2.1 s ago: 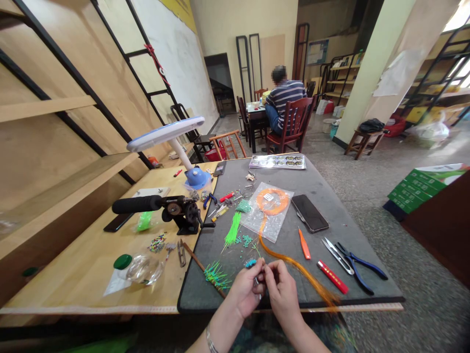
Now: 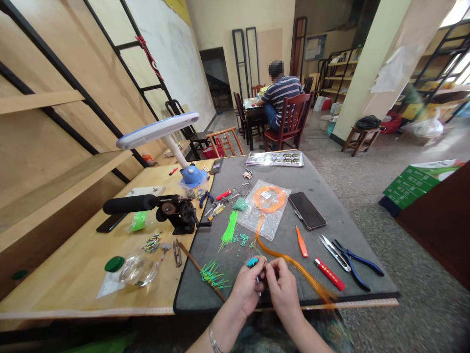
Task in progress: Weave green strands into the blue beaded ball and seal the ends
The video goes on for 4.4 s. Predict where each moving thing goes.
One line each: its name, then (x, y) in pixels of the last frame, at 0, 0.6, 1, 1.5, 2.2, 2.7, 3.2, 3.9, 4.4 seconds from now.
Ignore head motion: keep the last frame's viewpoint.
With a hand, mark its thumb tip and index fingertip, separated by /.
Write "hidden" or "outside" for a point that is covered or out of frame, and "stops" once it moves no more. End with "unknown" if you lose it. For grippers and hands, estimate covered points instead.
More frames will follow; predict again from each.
blue beaded ball with green strands: (252, 262) (252, 261) (253, 262) (253, 261) (252, 261) (252, 260) (247, 265) (238, 293) (234, 296)
left hand: (266, 258)/(264, 266) (266, 258)/(262, 268) (268, 258)/(262, 269) (267, 258)/(262, 269) (267, 258)/(264, 265) (266, 257)/(265, 261) (264, 263)/(263, 267) (258, 295)/(256, 301) (254, 296)/(253, 300)
right hand: (267, 263)/(268, 273) (267, 263)/(268, 274) (267, 263)/(268, 274) (267, 264)/(268, 273) (268, 263)/(269, 273) (275, 263)/(275, 271) (320, 250)/(318, 253) (290, 331)/(282, 327) (283, 318)/(286, 325)

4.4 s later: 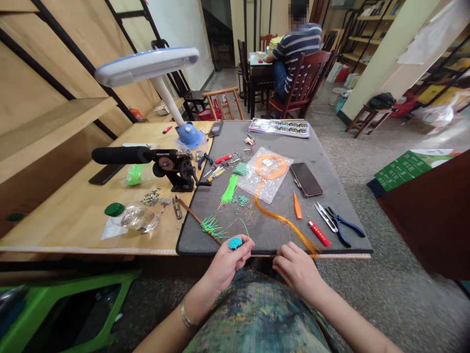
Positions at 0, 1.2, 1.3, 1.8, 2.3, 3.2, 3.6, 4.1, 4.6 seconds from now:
blue beaded ball with green strands: (235, 243) (246, 232) stops
left hand: (254, 244)/(251, 248) (259, 229)/(259, 237) stops
right hand: (274, 262)/(276, 267) (261, 237)/(264, 247) (260, 236)/(264, 247) stops

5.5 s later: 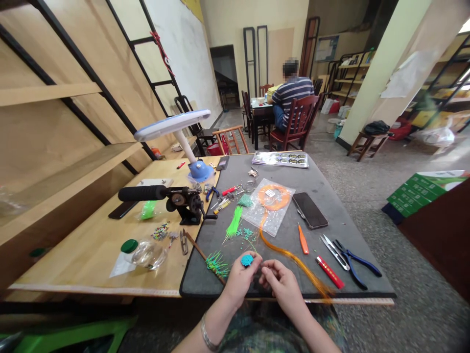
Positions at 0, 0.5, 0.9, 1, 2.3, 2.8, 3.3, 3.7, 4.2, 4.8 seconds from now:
blue beaded ball with green strands: (247, 260) (245, 257) (244, 255) (245, 256) (249, 252) (252, 251) (254, 251) (252, 248) (255, 249) (262, 263)
right hand: (263, 266)/(262, 271) (260, 266)/(261, 267) (260, 266)/(261, 266) (260, 263)/(263, 270) (263, 258)/(264, 262) (264, 258)/(265, 260) (265, 260)/(264, 256) (265, 255)/(263, 256) (266, 255)/(265, 258) (271, 233)/(270, 240)

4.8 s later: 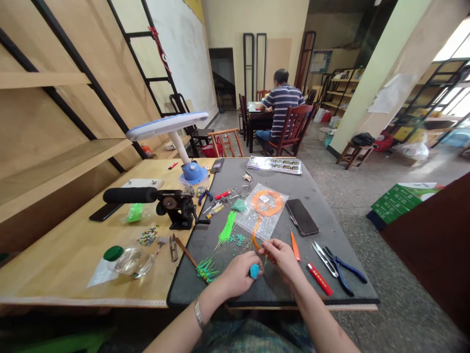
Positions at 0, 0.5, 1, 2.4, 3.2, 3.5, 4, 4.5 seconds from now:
blue beaded ball with green strands: (254, 271) (257, 264) (227, 236) (229, 238) stops
left hand: (257, 272)/(263, 275) (263, 259)/(265, 256) (245, 235)/(243, 237) (247, 238)/(244, 240) stops
right hand: (264, 240)/(263, 247) (266, 250)/(262, 249) (259, 257)/(258, 249) (251, 266)/(247, 269) (253, 265)/(250, 268) (251, 267)/(249, 261) (252, 271)/(247, 262) (249, 268)/(246, 270)

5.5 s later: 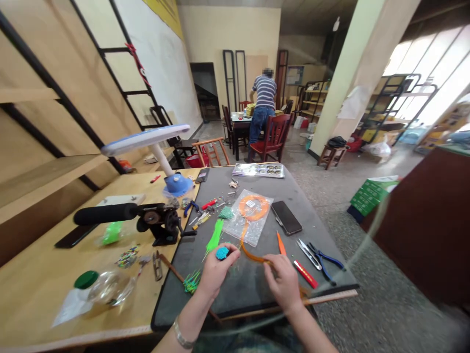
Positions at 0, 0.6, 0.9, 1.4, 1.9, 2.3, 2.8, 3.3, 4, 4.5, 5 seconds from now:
blue beaded ball with green strands: (222, 253) (239, 263) (242, 265) (243, 267) (243, 267) (248, 272) (248, 273) (246, 270) (248, 273) (243, 270) (246, 267)
red stick lighter: (305, 274) (301, 272) (305, 265) (282, 280) (283, 275) (274, 275) (274, 275) (289, 276) (310, 279) stops
left hand: (240, 251)/(237, 254) (257, 265)/(253, 267) (258, 268)/(255, 269) (260, 272)/(258, 272) (259, 271)/(257, 272) (261, 276)/(261, 277) (261, 277)/(261, 278) (262, 276)/(260, 277) (264, 276)/(262, 277) (262, 271)/(259, 274) (251, 277)/(254, 274)
right hand: (268, 265)/(264, 260) (301, 270)/(302, 270) (301, 265)/(302, 266) (269, 278)/(267, 262) (273, 271)/(269, 267) (274, 259)/(270, 284) (273, 260)/(269, 286) (289, 258)/(291, 275) (267, 263)/(266, 272) (266, 268)/(263, 266) (264, 265)/(266, 271)

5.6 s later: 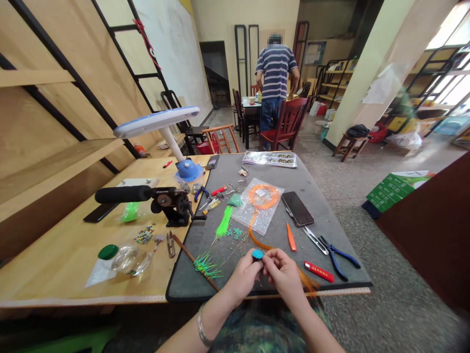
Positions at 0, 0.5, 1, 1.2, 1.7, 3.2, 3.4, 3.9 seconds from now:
blue beaded ball with green strands: (258, 255) (253, 251) (252, 251) (253, 251) (255, 255) hidden (230, 232) (242, 247)
right hand: (263, 255)/(265, 261) (267, 257)/(269, 257) (266, 260)/(268, 256) (266, 260)/(269, 256) (267, 260)/(269, 255) (256, 262)/(262, 276) (259, 262)/(264, 275) (264, 252)/(263, 259)

